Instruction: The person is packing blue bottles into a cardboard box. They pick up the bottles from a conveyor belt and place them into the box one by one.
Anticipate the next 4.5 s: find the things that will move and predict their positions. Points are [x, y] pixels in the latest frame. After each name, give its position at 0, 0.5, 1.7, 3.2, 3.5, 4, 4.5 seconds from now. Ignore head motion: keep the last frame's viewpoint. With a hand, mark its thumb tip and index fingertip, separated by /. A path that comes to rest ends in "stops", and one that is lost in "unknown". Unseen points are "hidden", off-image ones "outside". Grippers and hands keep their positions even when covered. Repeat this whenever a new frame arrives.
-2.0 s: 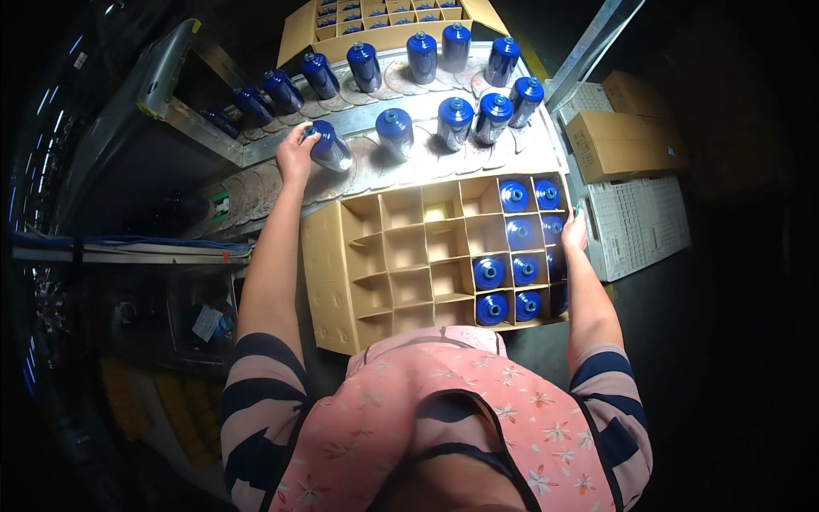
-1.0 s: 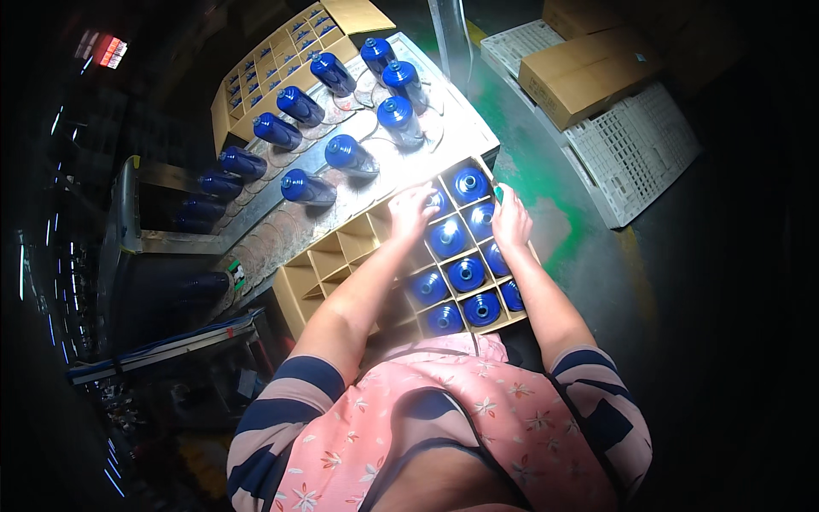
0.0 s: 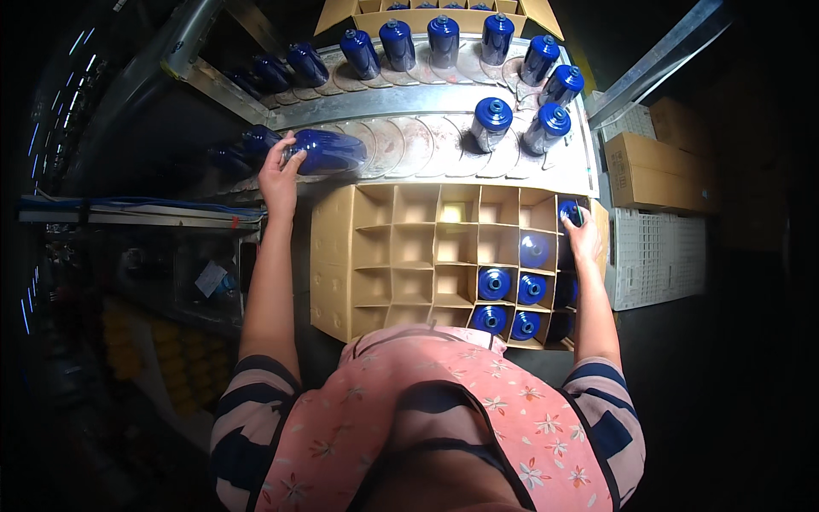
cardboard box with dividers: [454, 262] [454, 262] [454, 262] [465, 256] [470, 263] [455, 286] [455, 286]
green marker pen: [580, 215] [629, 190] [568, 244] hidden [535, 277] [517, 317] [514, 336]
blue bottle: [326, 152] [394, 118] [518, 105] [568, 108] stops
blue bottle: [571, 212] [589, 180] [523, 88] stops
left hand: [303, 154]/[294, 139] [391, 117]/[386, 103] [474, 112]/[467, 89] [361, 259]/[349, 246] [369, 262]/[355, 247] [443, 334]/[457, 331] [455, 345]/[473, 340]
right hand: [565, 218]/[578, 209] [601, 187]/[609, 178] [560, 245]/[564, 232] [535, 156]/[533, 147] [527, 278]/[522, 267] [511, 327]/[510, 310] [507, 342]/[507, 327]

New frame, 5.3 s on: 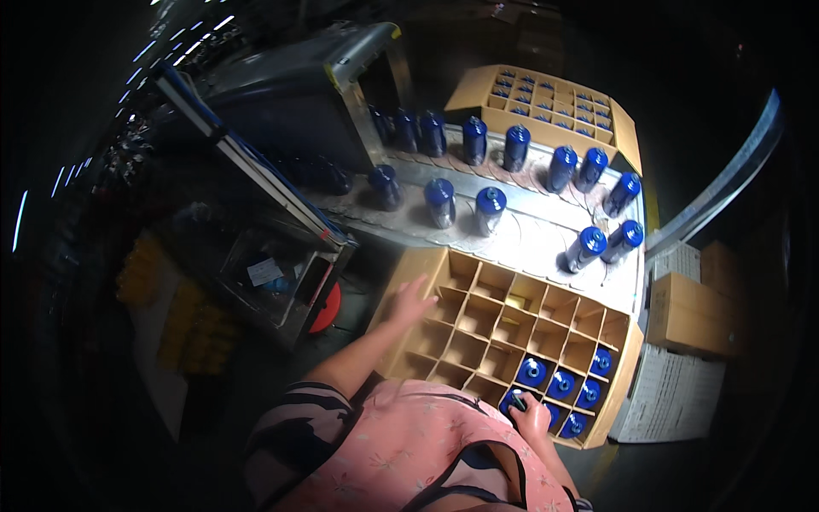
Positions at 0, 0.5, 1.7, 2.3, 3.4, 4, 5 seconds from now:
green marker pen: [520, 402] [637, 291] [601, 359] [578, 391] [591, 372] [596, 380] [593, 392]
blue bottle: [513, 404] [585, 274] [477, 139] stops
blue bottle: [531, 371] [531, 371] [531, 371] [511, 366] [523, 197] [528, 192] [605, 248]
blue bottle: [589, 393] [589, 393] [589, 393] [570, 386] [582, 369] [589, 377] [585, 388]
left hand: [434, 300]/[425, 276] [425, 289]/[420, 267] [476, 277]/[487, 262] [504, 370]/[524, 362] [507, 195]/[506, 181] [507, 197]/[504, 186] [501, 206]/[499, 193]
right hand: [510, 410]/[519, 398] [610, 286]/[617, 276] [596, 356]/[596, 353] [568, 390]/[580, 383] [583, 370]/[593, 367] [589, 377]/[599, 373] [586, 390]/[597, 388]

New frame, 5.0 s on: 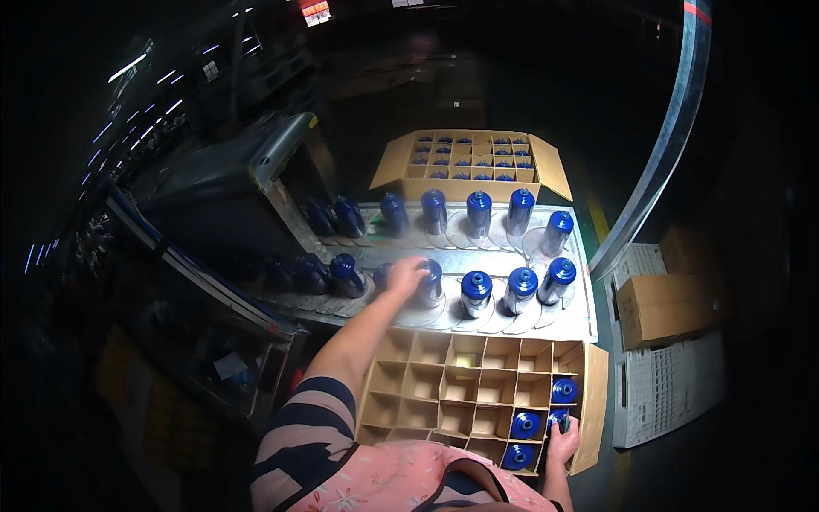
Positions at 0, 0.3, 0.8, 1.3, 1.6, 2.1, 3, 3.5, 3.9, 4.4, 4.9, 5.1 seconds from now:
cardboard box with dividers: [471, 399] [471, 399] [473, 392] [470, 393] [470, 393] [470, 393] [468, 391] [464, 392] [455, 384] [476, 384] [463, 388] [457, 382]
green marker pen: [564, 424] [566, 424] [568, 421] [563, 418] [560, 417] [562, 414] [602, 369] [392, 250] [417, 261] [634, 339] [581, 398] [577, 396]
blue bottle: [558, 421] [560, 421] [566, 415] [563, 413] [558, 414] [557, 413] [565, 365] [393, 274] [425, 277] [451, 274] stops
left hand: [427, 274]/[424, 262] [420, 294]/[418, 277] [352, 391]/[355, 395] [354, 320]/[355, 313] [414, 264]/[409, 249] [449, 271]/[449, 258] [383, 357]/[375, 344] [383, 356]/[374, 344] [388, 358]/[382, 347] [395, 361]/[389, 351] [374, 353]/[366, 338] [414, 378]/[418, 366]
right hand: [557, 424]/[568, 418] [559, 425]/[570, 419] [559, 421]/[570, 415] [555, 417]/[565, 411] [551, 416]/[562, 411] [554, 414]/[564, 408] [571, 369]/[580, 358] [377, 264]/[383, 257] [404, 268]/[413, 263] [625, 337]/[626, 330] [576, 396]/[575, 393] [573, 391]/[571, 390]

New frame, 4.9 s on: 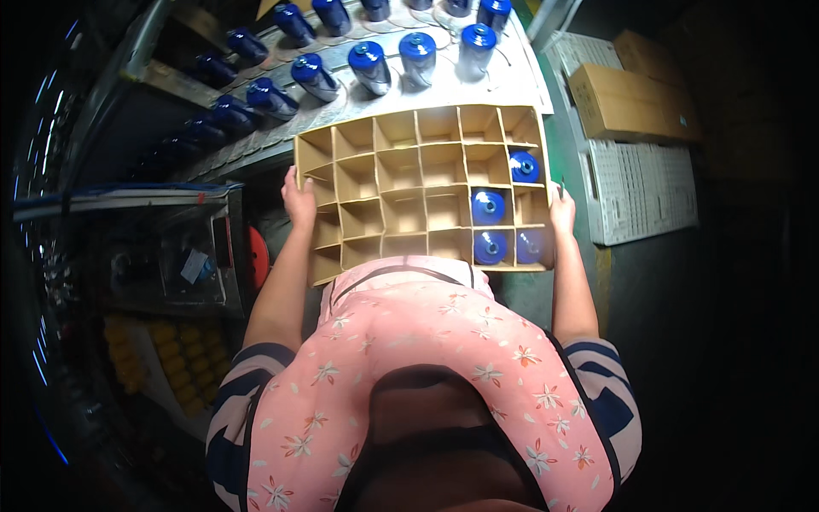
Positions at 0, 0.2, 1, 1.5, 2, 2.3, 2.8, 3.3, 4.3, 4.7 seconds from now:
blue bottle: [488, 205] [488, 205] [494, 197] [294, 6] [331, 34] stops
left hand: [309, 180]/[295, 166] [357, 191]/[358, 175] [480, 198]/[495, 182] [270, 4]/outside [326, 20]/[320, 13] [349, 47]/[345, 37] [402, 43]/[397, 34] [418, 39]/[413, 29] [299, 69]/[293, 59] [311, 81]/[305, 66]
right hand: [553, 188]/[551, 184] [549, 181]/[547, 181] [564, 189]/[560, 188] [567, 188]/[564, 188] [568, 176]/[565, 179] [572, 182]/[567, 185] [571, 184]/[568, 184] [571, 189]/[567, 190] stops

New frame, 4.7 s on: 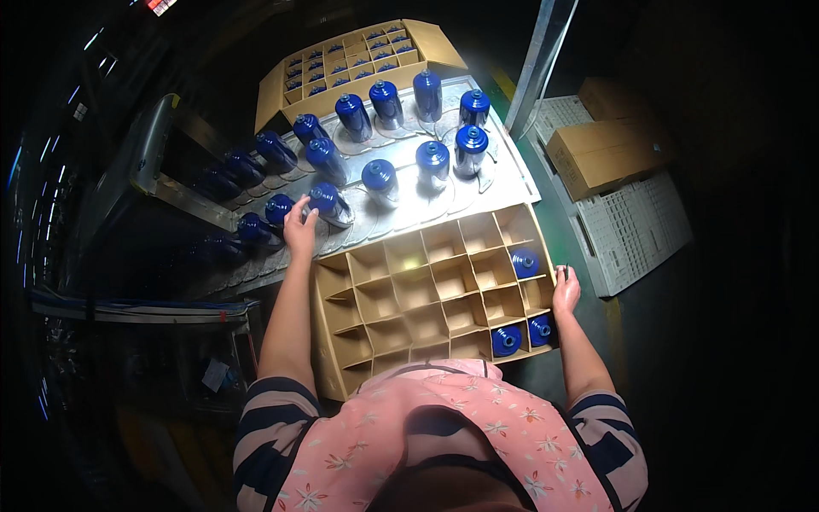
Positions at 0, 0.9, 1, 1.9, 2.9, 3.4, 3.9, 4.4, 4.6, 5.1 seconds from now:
cardboard box with dividers: [433, 297] [429, 289] [436, 295] [420, 306] [436, 279] [437, 290] [437, 302] stops
green marker pen: [564, 273] [523, 257] [527, 261] [357, 108] [538, 286] [535, 293] [549, 319] [556, 329] [554, 333] [555, 326]
blue bottle: [525, 262] [516, 258] [520, 262] [362, 132] [368, 140] stops
blue bottle: [507, 340] [507, 340] [507, 340] [507, 340] [507, 340] [507, 340] [507, 340] [513, 351] [509, 355] [446, 308]
left hand: [316, 213]/[307, 199] [324, 273]/[313, 268] [326, 272]/[318, 271] [317, 269]/[314, 264] [319, 266]/[311, 253] [458, 336]/[463, 333] [456, 344]/[464, 337] [507, 357]/[522, 345] [507, 360]/[517, 352] [393, 296]/[396, 277]
right hand: [562, 269]/[560, 269] [515, 265]/[522, 253] [519, 268]/[526, 259] [352, 123]/[359, 115] [534, 282]/[534, 283] [529, 299]/[529, 299] [540, 329]/[541, 316] [544, 338]/[549, 329] [546, 339]/[549, 326] [544, 332]/[549, 319]

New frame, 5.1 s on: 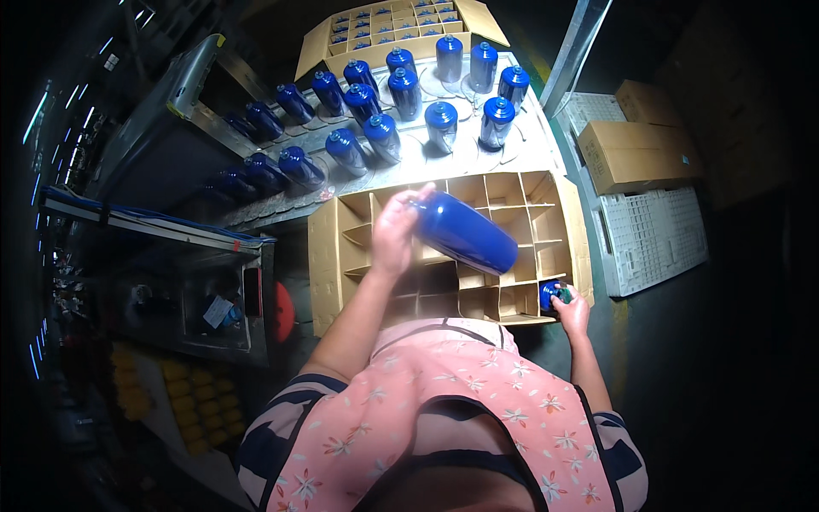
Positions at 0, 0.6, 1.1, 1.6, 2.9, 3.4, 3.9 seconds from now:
green marker pen: [564, 294] [561, 294] [557, 285] [559, 287] [571, 311] [564, 287] [561, 289]
blue bottle: [463, 232] [296, 107] [326, 109] stops
blue bottle: [550, 296] [552, 295] [548, 288] [551, 290] [562, 312] [556, 288] [554, 290]
left hand: [414, 207]/[420, 193] [274, 94]/[268, 88] [320, 92]/[312, 88] [373, 127]/[372, 115] [370, 128]/[363, 113] [384, 124]/[379, 112] [365, 128]/[358, 116]
right hand: [553, 298]/[559, 287] [552, 295]/[559, 284] [549, 285]/[555, 275] [552, 288]/[560, 278] [566, 313]/[574, 303] [557, 288]/[564, 278] [555, 288]/[563, 279]

